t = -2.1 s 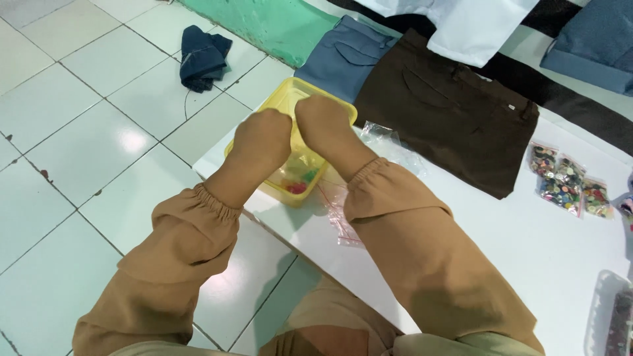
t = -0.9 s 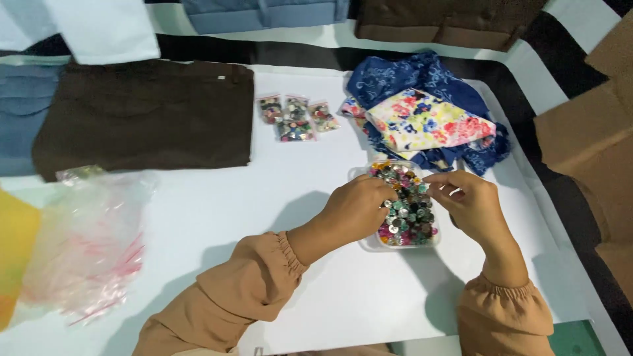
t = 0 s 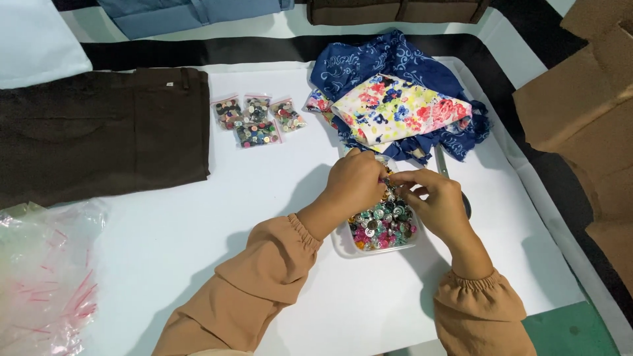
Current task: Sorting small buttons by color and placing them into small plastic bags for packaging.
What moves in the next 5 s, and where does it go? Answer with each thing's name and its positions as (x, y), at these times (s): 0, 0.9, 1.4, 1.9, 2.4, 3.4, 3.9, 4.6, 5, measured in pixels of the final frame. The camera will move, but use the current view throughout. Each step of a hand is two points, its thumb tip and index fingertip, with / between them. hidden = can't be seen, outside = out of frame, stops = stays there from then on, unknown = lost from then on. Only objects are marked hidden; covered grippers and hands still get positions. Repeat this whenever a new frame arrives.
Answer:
teal button: hidden hidden (384, 176) (299, 195) (219, 214) stops
left hand: (380, 184)/(380, 178) (381, 184)/(381, 184) (384, 182)/(389, 174) (258, 208)/(261, 201) (217, 219)/(217, 215) (355, 224)/(360, 214) (359, 218)/(362, 210) (371, 218)/(367, 214) (271, 219)/(271, 216)
right hand: (400, 191)/(390, 177) (394, 191)/(389, 175) (394, 186)/(394, 167) (295, 224)/(281, 221) (237, 215)/(222, 200) (388, 205)/(382, 193) (380, 213)/(374, 198) (380, 202)/(380, 192) (313, 212)/(308, 208)

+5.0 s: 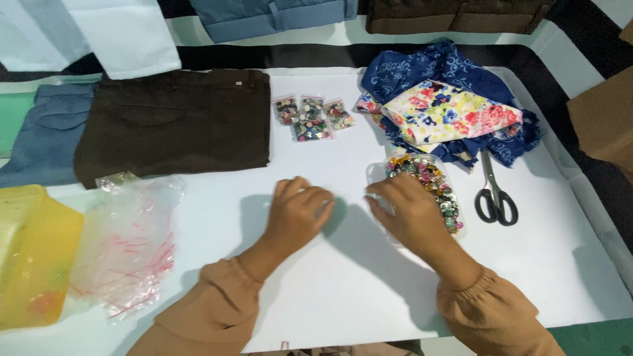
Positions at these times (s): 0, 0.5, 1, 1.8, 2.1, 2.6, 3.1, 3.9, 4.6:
left hand: (329, 202)/(331, 199) (280, 211)/(278, 202) (280, 209)/(275, 196) (356, 201)/(361, 190) (408, 220)/(411, 211) (417, 226)/(421, 213) (420, 211)/(418, 197) (407, 202)/(411, 193) (430, 233)/(432, 223)
right hand: (370, 197)/(367, 192) (300, 205)/(295, 195) (294, 205)/(287, 187) (417, 170)/(413, 156) (450, 222)/(439, 207) (429, 231)/(427, 220) (431, 211)/(426, 200) (449, 209)/(443, 201) (450, 234)/(446, 227)

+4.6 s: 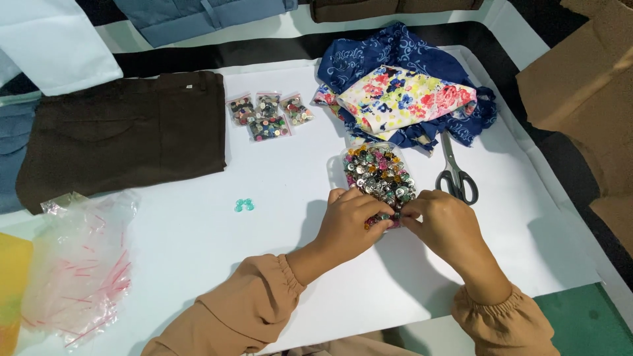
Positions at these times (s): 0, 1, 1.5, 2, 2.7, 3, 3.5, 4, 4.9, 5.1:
teal button: hidden (275, 213) hidden hidden (253, 216) stops
left hand: (387, 223)/(389, 213) (241, 227)/(237, 212) (232, 224)/(233, 219) (273, 223)/(278, 214) (369, 214)/(367, 203) (371, 172)/(374, 161) (370, 175)/(374, 165) (382, 187)/(388, 177) (394, 195)/(395, 190) (391, 191)/(393, 183)
right hand: (409, 221)/(405, 214) (277, 219)/(274, 211) (254, 221)/(250, 220) (303, 208)/(298, 200) (416, 217)/(408, 204) (417, 186)/(408, 176) (392, 180)/(384, 168) (427, 197)/(414, 182) (414, 212)/(403, 196) (419, 205)/(407, 191)

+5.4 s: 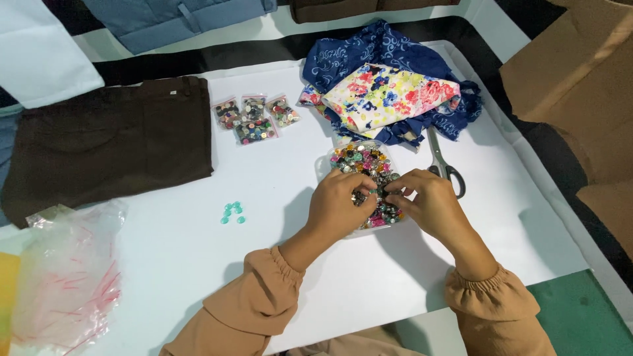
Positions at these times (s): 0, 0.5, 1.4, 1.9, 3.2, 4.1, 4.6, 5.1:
small clear zip bag: hidden hidden hidden hidden (47, 296) (83, 250) (181, 201) (192, 216)
teal button: (376, 192) (365, 212) (222, 227) (222, 227) (198, 237) hidden hidden hidden
teal button: hidden hidden (232, 230) (228, 227) (211, 234) hidden hidden hidden
left hand: (373, 195)/(374, 190) (362, 216)/(365, 207) (223, 239)/(216, 224) (221, 235)/(214, 221) (35, 298)/(32, 294) (48, 251)/(66, 245) (183, 201)/(170, 205) (214, 227)/(184, 208)
right hand: (394, 201)/(386, 189) (384, 194)/(381, 183) (240, 234)/(237, 199) (239, 232)/(235, 194) (47, 292)/(32, 287) (120, 264)/(124, 259) (200, 196)/(193, 186) (208, 214)/(200, 211)

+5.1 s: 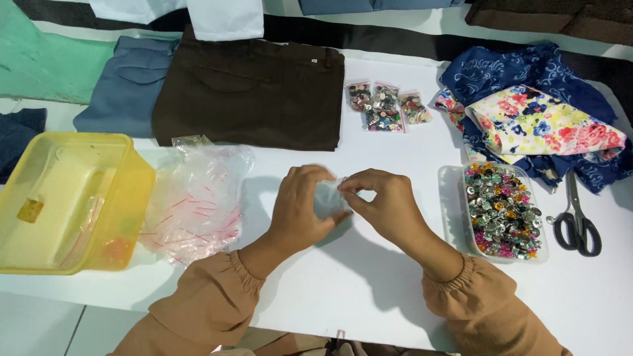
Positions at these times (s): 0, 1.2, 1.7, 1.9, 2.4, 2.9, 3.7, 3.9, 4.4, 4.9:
small clear zip bag: (333, 191) (315, 188) (317, 188) (319, 191) (322, 189) (320, 186) (319, 187) (320, 189) (326, 189) (319, 185)
left hand: (348, 208)/(334, 182) (337, 197)/(324, 170) (338, 199)/(327, 172) (340, 200)/(329, 173) (343, 198)/(330, 171) (341, 196)/(330, 171) (337, 197)/(328, 169) (340, 198)/(331, 169) (345, 201)/(335, 173) (336, 193)/(326, 167)
right hand: (349, 194)/(342, 188) (361, 210)/(361, 200) (358, 207)/(356, 198) (356, 196)/(355, 184) (361, 181)/(359, 165) (362, 195)/(357, 173) (355, 194)/(350, 177) (354, 193)/(349, 179) (339, 184)/(338, 172) (354, 192)/(333, 187)

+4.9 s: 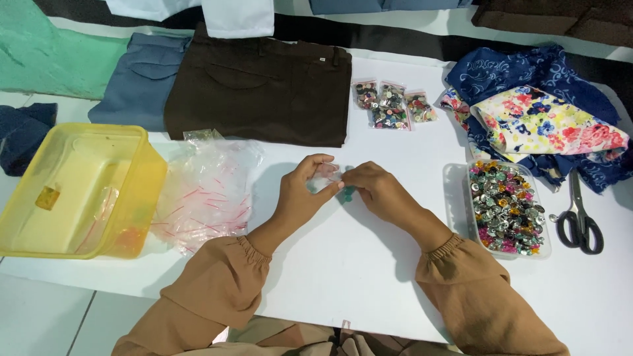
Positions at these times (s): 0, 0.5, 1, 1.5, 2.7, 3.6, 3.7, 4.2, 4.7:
small clear zip bag: (324, 178) (321, 176) (319, 177) (332, 182) (322, 179) (331, 186) (334, 185) (325, 200) (185, 205)
left hand: (341, 186)/(332, 161) (340, 184)/(330, 159) (339, 180)/(326, 157) (352, 195)/(343, 166) (341, 184)/(331, 161) (350, 193)/(343, 169) (354, 194)/(348, 166) (327, 187)/(325, 185) (117, 213)/(110, 204)
right hand: (358, 187)/(338, 181) (358, 188)/(345, 181) (358, 191)/(350, 185) (348, 179)/(344, 167) (350, 198)/(347, 187) (337, 192)/(342, 184) (343, 187)/(346, 181) (329, 193)/(335, 158) (161, 219)/(167, 208)

